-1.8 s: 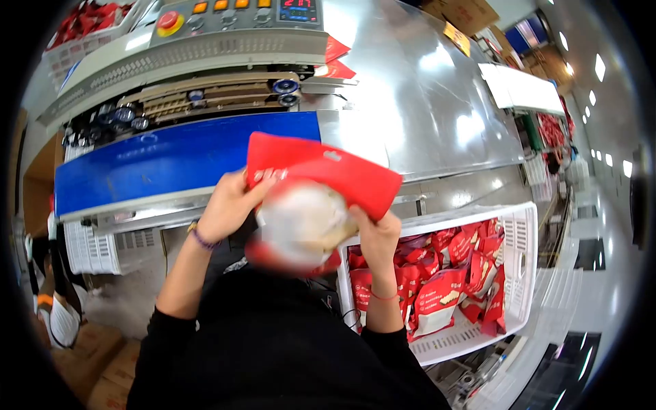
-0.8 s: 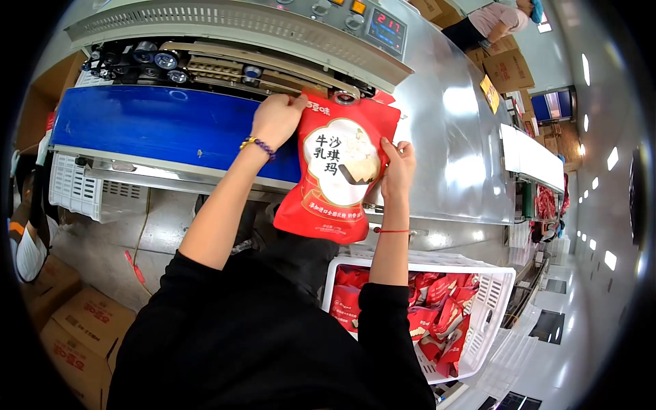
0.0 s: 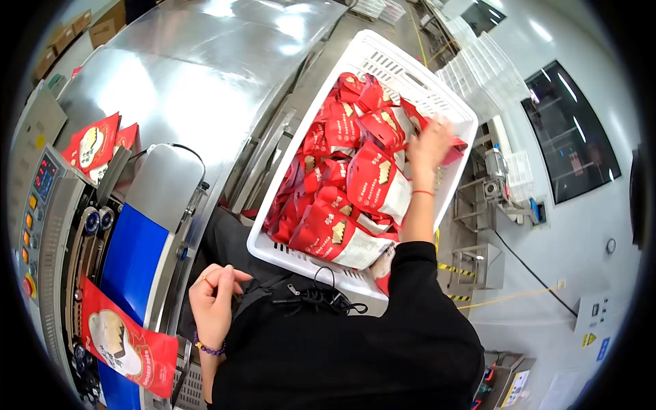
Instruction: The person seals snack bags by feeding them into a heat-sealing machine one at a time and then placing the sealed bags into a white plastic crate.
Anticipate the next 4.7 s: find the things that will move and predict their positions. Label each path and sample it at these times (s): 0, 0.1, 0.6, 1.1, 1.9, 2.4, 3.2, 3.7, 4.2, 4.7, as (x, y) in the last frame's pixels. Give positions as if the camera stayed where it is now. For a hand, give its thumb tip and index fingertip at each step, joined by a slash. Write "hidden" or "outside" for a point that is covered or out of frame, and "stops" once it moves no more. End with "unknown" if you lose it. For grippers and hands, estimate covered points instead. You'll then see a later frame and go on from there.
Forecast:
red snack bag: (430, 131) (425, 126) (308, 196) (146, 330) (161, 217) (155, 211) (116, 302) stops
red snack bag: (377, 182) (377, 182) (377, 182) (377, 182) (377, 182) (377, 182) (377, 182) (380, 183) (283, 238) (169, 290)
left hand: (226, 266)/(241, 278) (231, 261)/(244, 272) (227, 284)/(201, 247) (153, 331)/(137, 312) (120, 224)/(131, 227) (108, 218)/(116, 221) (116, 323)/(119, 316) (220, 266)/(225, 265) (223, 293)/(181, 252) (158, 310)/(151, 302)
right hand: (417, 136)/(432, 119) (428, 140)/(441, 126) (346, 171)/(328, 159) (176, 323)/(128, 247) (181, 155)/(175, 149) (155, 146)/(156, 127) (124, 224)/(126, 213) (357, 203)/(365, 189) (325, 213)/(306, 190) (198, 260)/(194, 251)

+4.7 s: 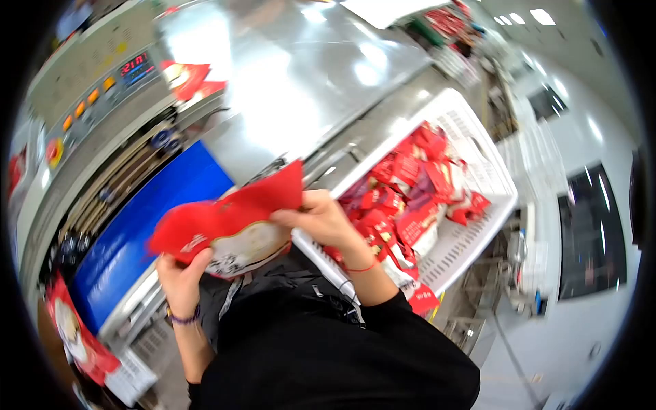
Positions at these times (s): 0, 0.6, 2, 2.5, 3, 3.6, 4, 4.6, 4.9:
red snack bag: (236, 228) (236, 166) (167, 214) (167, 214) (167, 214) (167, 214) hidden hidden hidden
red snack bag: hidden hidden (409, 227) (424, 215) (383, 202) (223, 213) (207, 171) (182, 185) (158, 213)
left hand: (202, 245)/(196, 235) (192, 153)/(197, 159) (176, 229)/(193, 234) (262, 221)/(267, 228) (280, 249)/(254, 179) (188, 221)/(193, 208) (186, 164)/(187, 166) (149, 159)/(156, 166) (105, 221)/(117, 223)
right hand: (274, 213)/(270, 205) (281, 103)/(272, 106) (304, 156)/(300, 160) (411, 214)/(411, 220) (398, 215)/(392, 224) (262, 193)/(259, 188) (270, 123)/(268, 119) (222, 112)/(237, 105) (194, 136)/(201, 133)

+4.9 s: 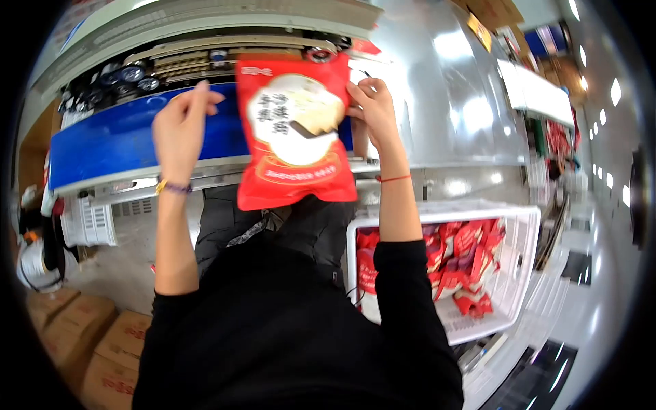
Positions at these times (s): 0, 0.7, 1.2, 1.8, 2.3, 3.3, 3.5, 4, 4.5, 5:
red snack bag: (294, 128) (244, 159) (244, 159) (244, 159) hidden hidden hidden hidden hidden hidden
red snack bag: hidden (396, 283) (425, 247) (380, 158) (380, 119) (81, 169) stops
red snack bag: hidden (486, 269) (486, 269) (486, 269) (486, 269) (486, 269) (485, 269) (467, 279) (359, 225) (382, 159)
left hand: (206, 82)/(213, 93) (367, 205)/(364, 211) (363, 275)/(393, 222) (324, 121)/(316, 124) (329, 70)/(329, 79) (357, 221)/(348, 235) (371, 230)/(362, 243) (381, 254)/(407, 222) (326, 221)/(331, 198) (342, 143)/(340, 136)
right hand: (351, 80)/(357, 83) (401, 264)/(408, 263) (448, 232)/(451, 223) (416, 149)/(409, 145) (415, 92)/(419, 97) (470, 223)/(474, 222) (473, 269)/(487, 271) (512, 295)/(504, 295) (379, 248)/(394, 209) (416, 162)/(415, 157)

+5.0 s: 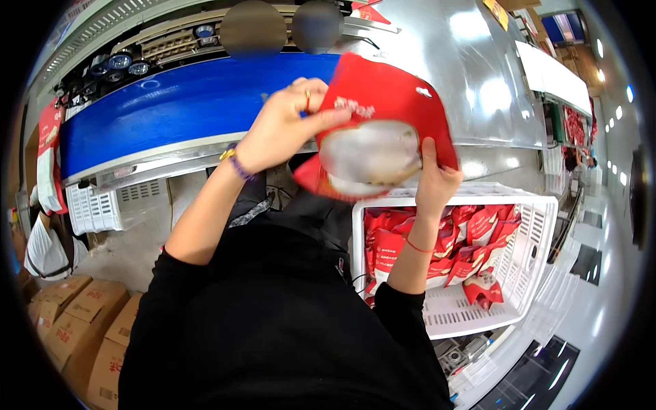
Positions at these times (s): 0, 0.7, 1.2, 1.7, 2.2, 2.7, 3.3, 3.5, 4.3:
red snack bag: (377, 131) (340, 89) (48, 159) (48, 159) (48, 159) (48, 159) (48, 159) (48, 159) hidden
red snack bag: hidden hidden hidden (473, 259) (467, 275) (313, 191) (378, 111) (374, 100) (282, 118)
left hand: (339, 115)/(338, 108) (310, 37)/(311, 49) (212, 88)/(224, 98) (374, 183)/(371, 192) (392, 259)/(446, 207) (306, 193)/(304, 168) (347, 52)/(347, 64) (331, 42)/(329, 49) (297, 146)/(306, 147)
right hand: (426, 139)/(426, 132) (405, 59)/(417, 64) (377, 60)/(379, 63) (464, 253)/(473, 260) (526, 298)/(511, 306) (375, 207)/(403, 158) (434, 87)/(430, 83) (417, 65)/(428, 69) (438, 144)/(430, 146)

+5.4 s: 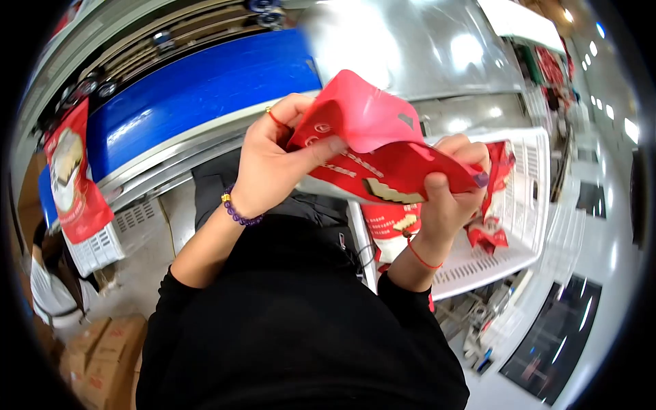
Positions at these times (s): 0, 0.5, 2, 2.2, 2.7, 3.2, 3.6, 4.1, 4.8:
red snack bag: (379, 154) (304, 80) (51, 156) (51, 156) (51, 156) (51, 156) (51, 156) hidden hidden
red snack bag: (395, 228) (395, 228) (395, 228) (395, 226) (409, 164) (345, 69) (329, 46) (279, 48) (32, 196)
left hand: (341, 139)/(335, 99) (277, 61)/(276, 63) (341, 157)/(330, 172) (339, 157)/(336, 171) (349, 166)/(357, 139) (297, 58)/(300, 57) (297, 15)/(303, 25) (246, 17)/(250, 28) (270, 136)/(278, 143)
right hand: (413, 175)/(447, 160) (389, 85)/(389, 80) (416, 195)/(425, 191) (409, 211)/(415, 208) (430, 175)/(452, 154) (400, 79)/(400, 73) (392, 31)/(388, 45) (345, 5)/(343, 12) (333, 51)/(337, 65)

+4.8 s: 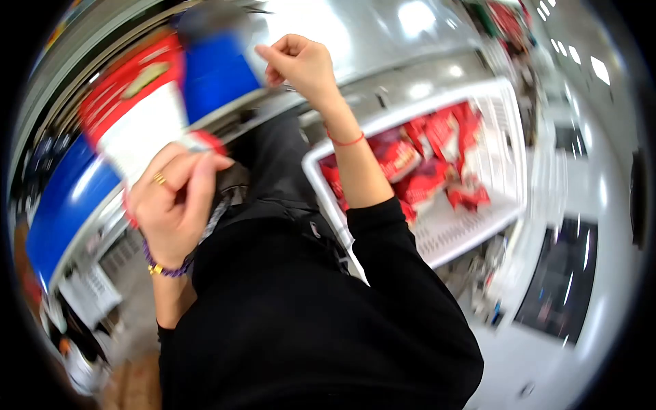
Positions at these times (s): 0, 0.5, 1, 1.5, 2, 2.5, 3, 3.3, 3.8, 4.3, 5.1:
red snack bag: hidden (434, 175) (466, 170) (272, 165) (274, 83) (253, 55) (176, 108) stops
red snack bag: hidden (381, 209) (381, 209) (381, 209) (381, 209) (381, 209) (381, 209) (381, 209) (381, 206) (335, 149) (274, 68)
left hand: (206, 153)/(216, 158) (310, 151)/(313, 158) (323, 169)/(337, 134) (246, 170)/(236, 145) (227, 69)/(224, 72) (195, 28)/(198, 37) (128, 123)/(147, 143) (255, 133)/(258, 158) (288, 153)/(288, 162) (312, 182)/(310, 121) (234, 39)/(230, 44)
right hand: (263, 46)/(271, 59) (409, 184)/(421, 187) (504, 205)/(510, 194) (312, 168)/(330, 118) (339, 61)/(337, 53) (299, 6)/(314, 7) (249, 19)/(252, 22) (391, 147)/(384, 153) (410, 200)/(413, 196) (376, 139)/(412, 140) (330, 37)/(329, 37)

